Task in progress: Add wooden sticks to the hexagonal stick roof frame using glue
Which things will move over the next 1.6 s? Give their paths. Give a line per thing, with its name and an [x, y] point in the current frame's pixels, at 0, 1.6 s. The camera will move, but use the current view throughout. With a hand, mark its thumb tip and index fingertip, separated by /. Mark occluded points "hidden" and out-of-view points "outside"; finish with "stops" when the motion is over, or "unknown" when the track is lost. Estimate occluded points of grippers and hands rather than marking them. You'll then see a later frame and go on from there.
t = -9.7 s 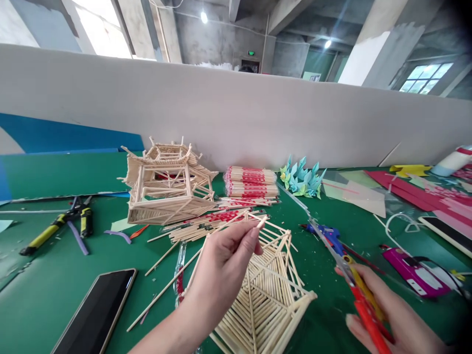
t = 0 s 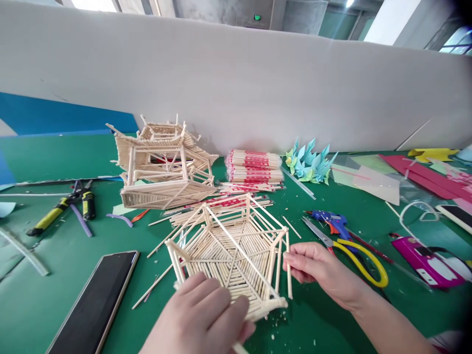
right hand: [283, 254]/[297, 277] [358, 247]/[359, 241]

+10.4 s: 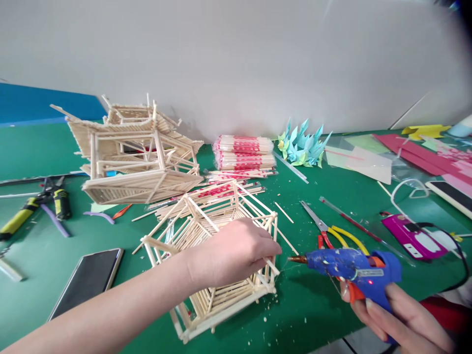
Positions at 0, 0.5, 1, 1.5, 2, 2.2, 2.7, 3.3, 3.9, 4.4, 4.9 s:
blue hot glue gun: hidden hidden [354, 259] [339, 237] [332, 234] [332, 233] [332, 233] [327, 229] [323, 226] stops
short wooden stick: [270, 265] [270, 265] [270, 267] [269, 269] [270, 271] [270, 272] [271, 273] [270, 272] [270, 272] [266, 236] [271, 228]
left hand: [261, 253]/[277, 264] [269, 255]/[278, 265] [267, 255]/[275, 265] [262, 255]/[270, 265] [258, 255]/[263, 267] [258, 256]/[262, 268] [260, 256]/[263, 268] [261, 257]/[264, 269] [262, 255]/[263, 267] [257, 226]/[260, 233] [265, 219]/[266, 226]

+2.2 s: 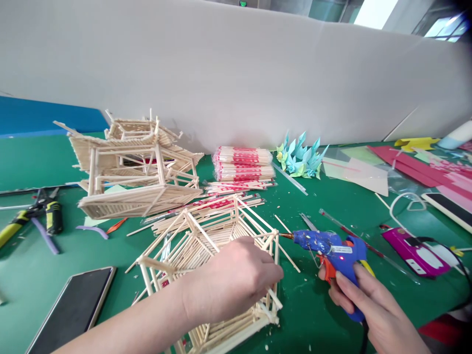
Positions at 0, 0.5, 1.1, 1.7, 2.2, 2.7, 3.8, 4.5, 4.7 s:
blue hot glue gun: [336, 252] [336, 251] [330, 246] [326, 244] stops
short wooden stick: [274, 297] [274, 298] [274, 297] [273, 297] [268, 255] [273, 246] stops
left hand: [261, 278]/[265, 291] [262, 278]/[266, 291] [263, 280]/[267, 293] [265, 277]/[266, 291] [259, 245]/[262, 253] [267, 236]/[267, 243] stops
right hand: [338, 275]/[334, 282] [338, 273]/[327, 266] [329, 258]/[330, 259] [281, 249]/[279, 268] [275, 249]/[274, 268] [275, 249]/[276, 269] [274, 249]/[283, 271] stops

